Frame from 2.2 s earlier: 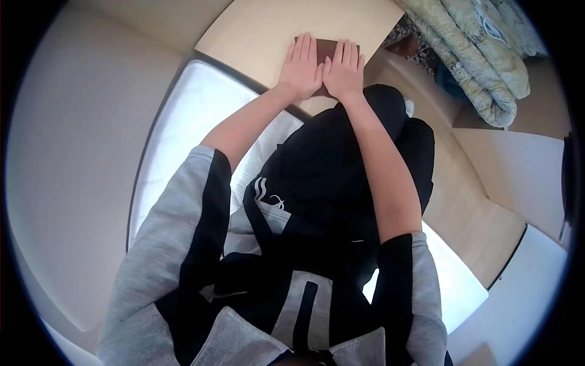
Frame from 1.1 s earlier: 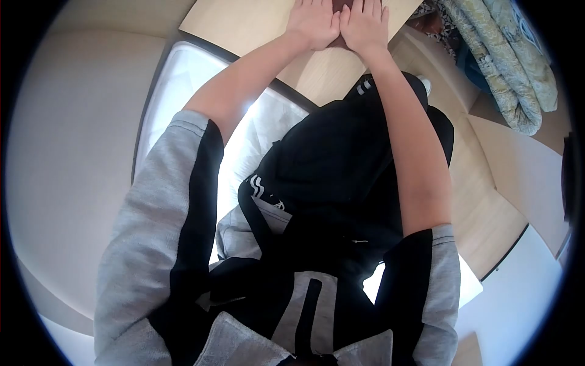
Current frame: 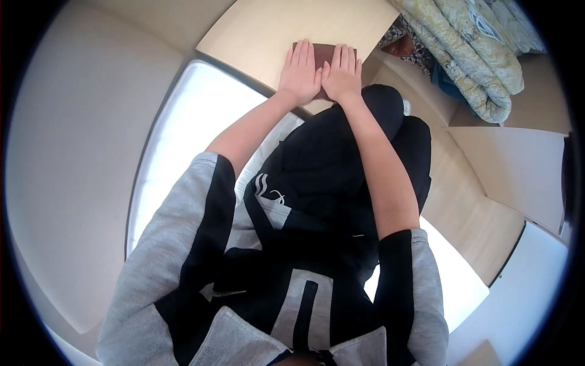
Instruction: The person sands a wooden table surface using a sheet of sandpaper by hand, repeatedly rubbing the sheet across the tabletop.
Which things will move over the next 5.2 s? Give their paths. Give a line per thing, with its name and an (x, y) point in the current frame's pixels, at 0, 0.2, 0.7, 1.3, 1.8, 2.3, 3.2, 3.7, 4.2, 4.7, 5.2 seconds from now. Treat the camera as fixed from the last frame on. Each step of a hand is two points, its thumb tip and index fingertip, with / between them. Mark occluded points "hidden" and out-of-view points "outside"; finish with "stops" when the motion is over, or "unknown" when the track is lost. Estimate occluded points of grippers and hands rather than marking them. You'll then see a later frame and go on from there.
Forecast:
brown sandpaper sheet: (323, 69) (323, 68) (326, 55) (326, 40) (328, 44) (323, 69) (325, 59) (326, 44) (330, 59) (326, 47) (321, 73)
left hand: (320, 68)/(308, 43) (320, 68)/(310, 43) (321, 55)/(312, 30) (325, 39)/(313, 17) (324, 47)/(312, 24) unknown
right hand: (324, 64)/(339, 45) (324, 63)/(339, 43) (327, 50)/(341, 32) (333, 36)/(346, 20) (332, 44)/(346, 27) (326, 64)/(340, 45) (325, 53)/(340, 35) (332, 39)/(344, 23) (332, 33)/(345, 18) (330, 45)/(345, 29) (322, 68)/(338, 49)

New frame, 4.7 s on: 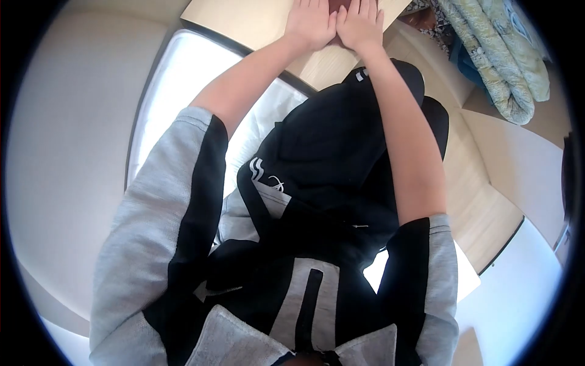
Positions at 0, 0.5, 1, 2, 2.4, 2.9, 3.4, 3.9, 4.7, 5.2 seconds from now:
brown sandpaper sheet: (337, 11) (331, 41) (331, 38) (339, 11) (340, 12) (337, 19) (331, 40) (333, 28) (341, 14) (337, 17)
left hand: (332, 13)/outside (326, 41)/(313, 12) (327, 37)/(315, 7) outside unknown
right hand: (342, 9)/outside (331, 35)/(352, 14) (332, 31)/(352, 11) outside outside (339, 15)/outside (333, 32)/(352, 12) (335, 22)/(354, 2) outside (338, 12)/outside

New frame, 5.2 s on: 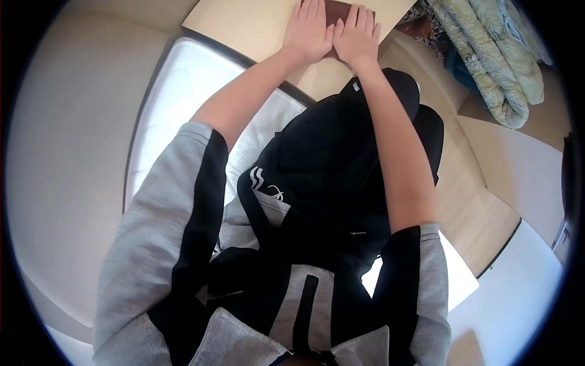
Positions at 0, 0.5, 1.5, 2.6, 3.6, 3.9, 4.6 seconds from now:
brown sandpaper sheet: (335, 27) (328, 51) (330, 33) (334, 15) (320, 45) (320, 34) (324, 29)
left hand: (329, 26)/outside (324, 51)/(311, 21) (326, 31)/(315, 3) (330, 17)/outside (316, 41)/(304, 12) (315, 29)/(306, 2) (322, 4)/outside
right hand: (337, 22)/(356, 5) (330, 45)/(350, 26) (333, 28)/(352, 9) (342, 13)/outside (326, 38)/(344, 17) (325, 26)/(344, 6) (334, 2)/outside

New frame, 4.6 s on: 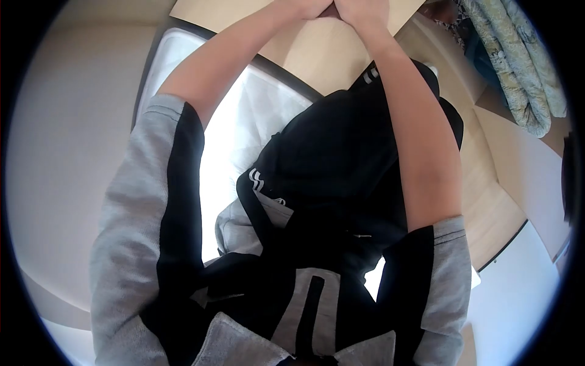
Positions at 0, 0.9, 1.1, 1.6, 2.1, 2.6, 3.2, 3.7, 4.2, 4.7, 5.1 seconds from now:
brown sandpaper sheet: (332, 8) (325, 18) (322, 28) (322, 23) outside outside (324, 27) (327, 19) outside outside (335, 1)
left hand: outside (319, 16)/outside (312, 28)/(322, 1) (318, 17)/outside outside outside (321, 22)/outside unknown
right hand: outside (329, 11)/outside (327, 26)/(349, 0) (325, 16)/outside outside outside (328, 21)/outside (328, 14)/outside outside outside outside

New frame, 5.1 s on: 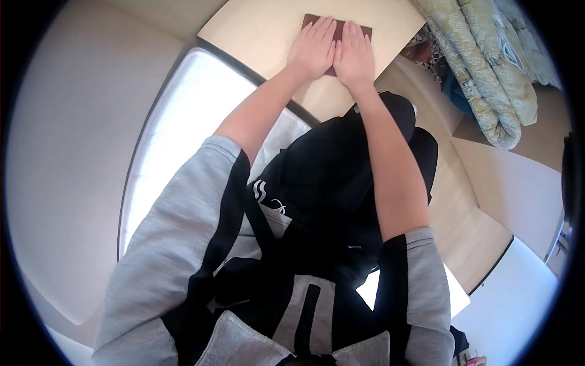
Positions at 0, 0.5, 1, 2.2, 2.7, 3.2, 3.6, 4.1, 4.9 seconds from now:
brown sandpaper sheet: (335, 46) (329, 75) (331, 67) (340, 38) (333, 65) (328, 75) (330, 66) (337, 45) (336, 50)
left hand: (333, 43)/(333, 21) (327, 72)/(327, 48) (328, 64)/(331, 39) (337, 35)/(338, 14) (330, 62)/(331, 39) (326, 72)/(327, 48) (329, 62)/(331, 38) (335, 39)/(338, 18) (334, 47)/(334, 25)
right hand: (338, 42)/(348, 23) (331, 71)/(343, 49) (331, 63)/(345, 42) (342, 33)/(353, 16) (334, 62)/(347, 41) (329, 71)/(343, 49) (332, 62)/(347, 41) (339, 41)/(352, 22) (338, 47)/(350, 28)

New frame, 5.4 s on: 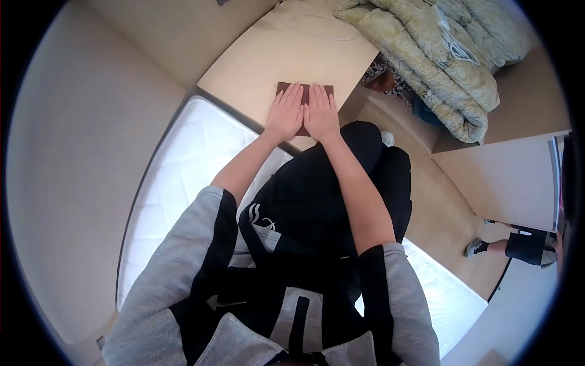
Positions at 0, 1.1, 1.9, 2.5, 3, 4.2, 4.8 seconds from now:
brown sandpaper sheet: (304, 109) (309, 86) (306, 87) (298, 110) (300, 96) (303, 83) (301, 110)
left hand: (302, 106)/(300, 87) (306, 82)/(306, 64) (305, 86)/(302, 68) (292, 107)/(291, 89) (296, 90)/(296, 74) (300, 79)/(298, 64) (298, 106)/(296, 88)
right hand: (305, 106)/(313, 86) (310, 82)/(317, 65) (309, 84)/(315, 67) (299, 108)/(308, 87) (301, 92)/(310, 75) (305, 79)/(312, 63) (303, 106)/(311, 88)

